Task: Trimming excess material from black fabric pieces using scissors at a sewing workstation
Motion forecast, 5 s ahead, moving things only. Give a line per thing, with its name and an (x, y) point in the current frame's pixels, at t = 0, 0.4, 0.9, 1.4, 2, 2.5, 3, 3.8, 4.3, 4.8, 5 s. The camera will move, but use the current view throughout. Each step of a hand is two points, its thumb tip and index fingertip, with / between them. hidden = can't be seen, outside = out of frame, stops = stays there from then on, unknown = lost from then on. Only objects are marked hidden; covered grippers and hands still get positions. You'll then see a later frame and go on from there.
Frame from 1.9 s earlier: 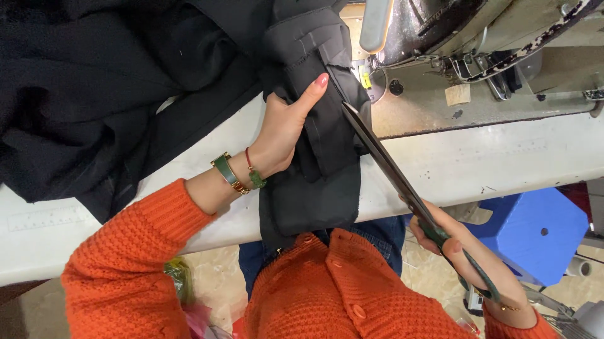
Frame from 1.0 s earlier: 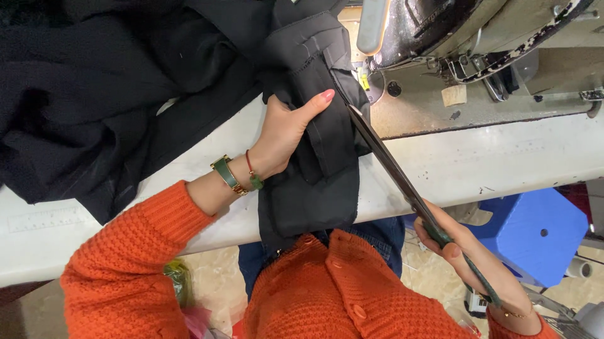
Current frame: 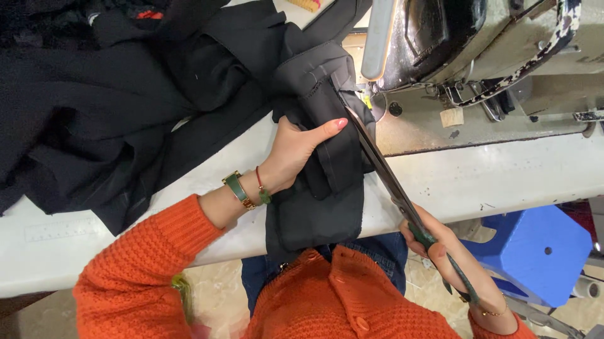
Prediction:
large green-handled scissors: (404, 202) (405, 202) (405, 204) (400, 200) (404, 201) (412, 212) (401, 204) (396, 196) (413, 218) stops
left hand: (342, 121)/(339, 109) (341, 118)/(339, 110) (332, 108)/(331, 95) (337, 111)/(336, 102) (297, 78)/(262, 53) (322, 85)/(312, 90) (322, 84)/(308, 94) (332, 97)/(315, 103) (295, 100)/(271, 103) (292, 104)/(259, 141) (296, 115)/(269, 135)
right hand: (439, 243)/(390, 195) (435, 241)/(394, 198) (440, 243)/(392, 195) (440, 236)/(389, 219) (443, 234)/(397, 230) (453, 244)/(395, 220) (445, 232)/(384, 197) (439, 215)/(375, 190) (466, 249)/(394, 214) (469, 254)/(398, 216) (468, 255)/(397, 216)

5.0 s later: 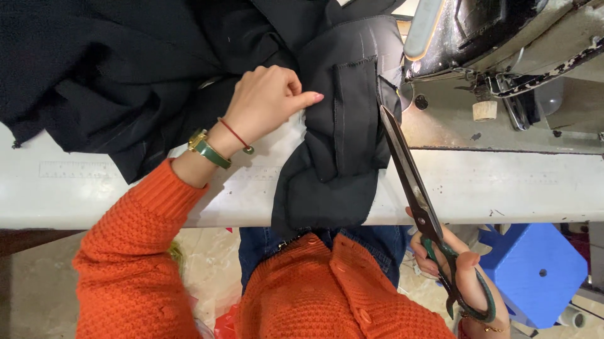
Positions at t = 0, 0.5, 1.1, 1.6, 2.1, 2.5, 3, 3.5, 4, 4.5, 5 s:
large green-handled scissors: (424, 215) (421, 212) (419, 203) (412, 201) (407, 201) (404, 200) (405, 200) (413, 201) (438, 172) (435, 183) (441, 189)
left hand: (320, 94)/(291, 110) (318, 75)/(303, 88) (346, 98)/(335, 100) (366, 86)/(371, 92) (363, 92)/(357, 75) (363, 92)/(362, 79) (363, 91)/(358, 75) (349, 94)/(351, 93) (346, 92)/(338, 92) (370, 70)/(370, 74) (367, 78)/(370, 79)
right hand: (475, 251)/(405, 210) (466, 248)/(401, 209) (462, 238)/(400, 201) (445, 241)/(406, 237) (435, 240)/(394, 193) (426, 243)/(390, 194) (427, 239)/(388, 195) (427, 232)/(410, 195) (449, 204)/(423, 158) (433, 214)/(428, 166) (465, 224)/(436, 183)

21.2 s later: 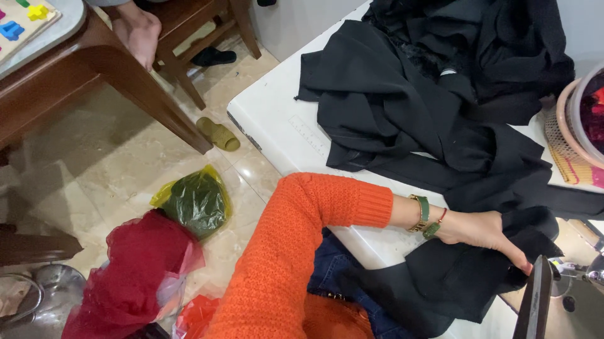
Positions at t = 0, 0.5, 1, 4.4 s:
black fabric piece with chalk marks: (462, 275) (461, 272) (471, 277) (481, 284)
left hand: (528, 269)/(532, 268) (527, 266)/(527, 263) (549, 283)/(534, 272) (553, 264)/(557, 272)

